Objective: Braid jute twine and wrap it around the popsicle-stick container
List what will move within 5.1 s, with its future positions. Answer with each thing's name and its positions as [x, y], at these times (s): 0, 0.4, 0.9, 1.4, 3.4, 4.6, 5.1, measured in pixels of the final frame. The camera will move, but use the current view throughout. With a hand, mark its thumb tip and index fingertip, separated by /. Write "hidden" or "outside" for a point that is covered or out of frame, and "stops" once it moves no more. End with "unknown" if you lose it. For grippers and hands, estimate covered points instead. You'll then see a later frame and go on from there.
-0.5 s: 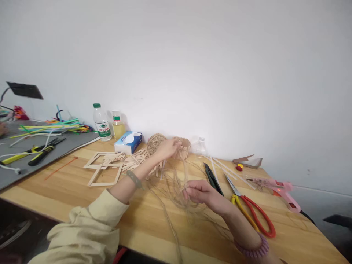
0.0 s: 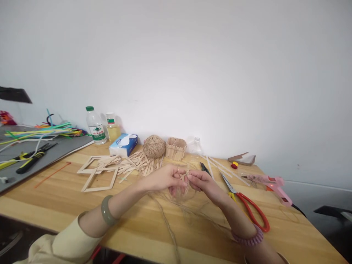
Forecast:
braided jute twine: [186, 180] [184, 178] [185, 179] [185, 178] [89, 107] [186, 169] [186, 169]
left hand: [191, 186]/[191, 185] [187, 177]/[186, 183] [186, 176]/[184, 184] [183, 177]/[185, 182] unknown
right hand: [188, 175]/[191, 187] [188, 176]/[191, 185] [187, 178]/[188, 187] [187, 179]/[194, 188] [238, 156]/[238, 151] [186, 169]/[184, 169] [187, 167]/[187, 172]

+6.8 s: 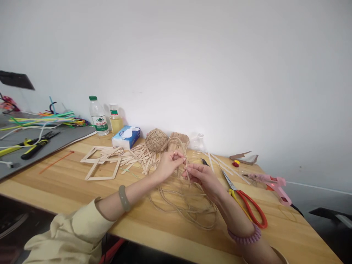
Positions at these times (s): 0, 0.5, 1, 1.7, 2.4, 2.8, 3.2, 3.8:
left hand: [186, 159]/[185, 160] [185, 156]/[182, 156] [190, 161]/[187, 164] [186, 166]/[187, 165] [189, 167]/[188, 166] [188, 166]/[186, 166] [188, 168]/[186, 169] [189, 168]/[184, 172]
right hand: [186, 168]/[185, 172] [189, 165]/[187, 167] [191, 163]/[188, 166] [189, 164]/[189, 169] [192, 162]/[191, 168] [190, 163]/[189, 163] [186, 170]/[189, 177] [187, 175]/[195, 182]

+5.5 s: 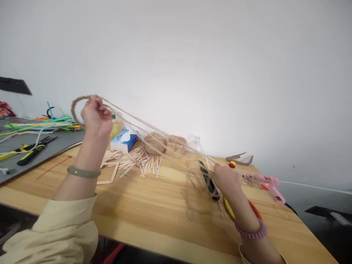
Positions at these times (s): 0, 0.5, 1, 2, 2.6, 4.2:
braided jute twine: [103, 103] [79, 101] [129, 113] [189, 167] [185, 171] [204, 161]

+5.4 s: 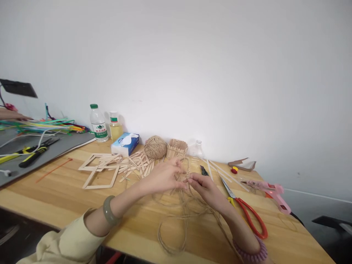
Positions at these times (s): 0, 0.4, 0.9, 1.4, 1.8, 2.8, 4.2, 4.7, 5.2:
braided jute twine: [186, 179] [185, 179] [184, 183] [183, 174] [177, 173] [159, 154] [184, 175] stops
left hand: [188, 189]/[185, 179] [189, 179]/[183, 189] [184, 184]/[177, 191] [184, 172]/[180, 182] [178, 163]/[178, 168] [158, 140]/[159, 145] [185, 174]/[182, 180] [185, 175]/[187, 181] [184, 177]/[183, 183]
right hand: [188, 179]/[190, 189] [186, 181]/[182, 190] [186, 184]/[187, 193] [192, 177]/[191, 179] [185, 185]/[181, 186] [220, 240]/[199, 231] [185, 173]/[189, 179] [188, 173]/[191, 179] [186, 173]/[190, 182]

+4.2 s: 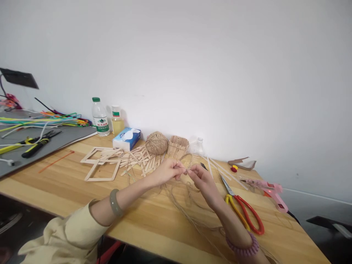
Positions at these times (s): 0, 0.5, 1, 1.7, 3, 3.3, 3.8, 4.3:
braided jute twine: [186, 171] [187, 171] [186, 170] [186, 170] [184, 169] [180, 169] [188, 170] [178, 171]
left hand: [187, 170]/[184, 176] [187, 171]/[188, 177] [186, 173]/[184, 179] [184, 169]/[185, 169] [184, 166]/[181, 175] [183, 161]/[181, 167] [187, 173]/[183, 182] [169, 169]/[169, 174]
right hand: [187, 170]/[190, 175] [190, 170]/[192, 176] [187, 169]/[192, 178] [189, 171]/[184, 172] [191, 171]/[190, 177] [183, 178]/[181, 182] [190, 167]/[186, 171] [219, 156]/[217, 158]

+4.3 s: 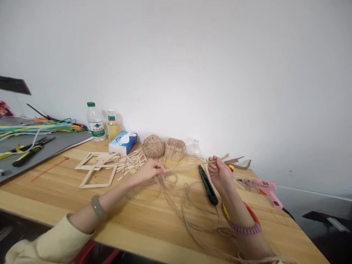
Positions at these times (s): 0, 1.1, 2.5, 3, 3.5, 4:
braided jute twine: [175, 173] [165, 155] [162, 188] [162, 182] [161, 192] [163, 190]
popsicle-stick container: [175, 150] [175, 150] [175, 150] [175, 150] [174, 177] [173, 175]
left hand: [166, 172]/[166, 176] [150, 151]/[150, 154] [126, 178]/[122, 181] [127, 175]/[120, 179] [130, 183]/[124, 187] [136, 172]/[133, 175]
right hand: [214, 157]/[213, 159] [185, 153]/[182, 144] [197, 192]/[199, 196] [196, 187]/[201, 195] [192, 192]/[192, 196] [190, 188]/[189, 189]

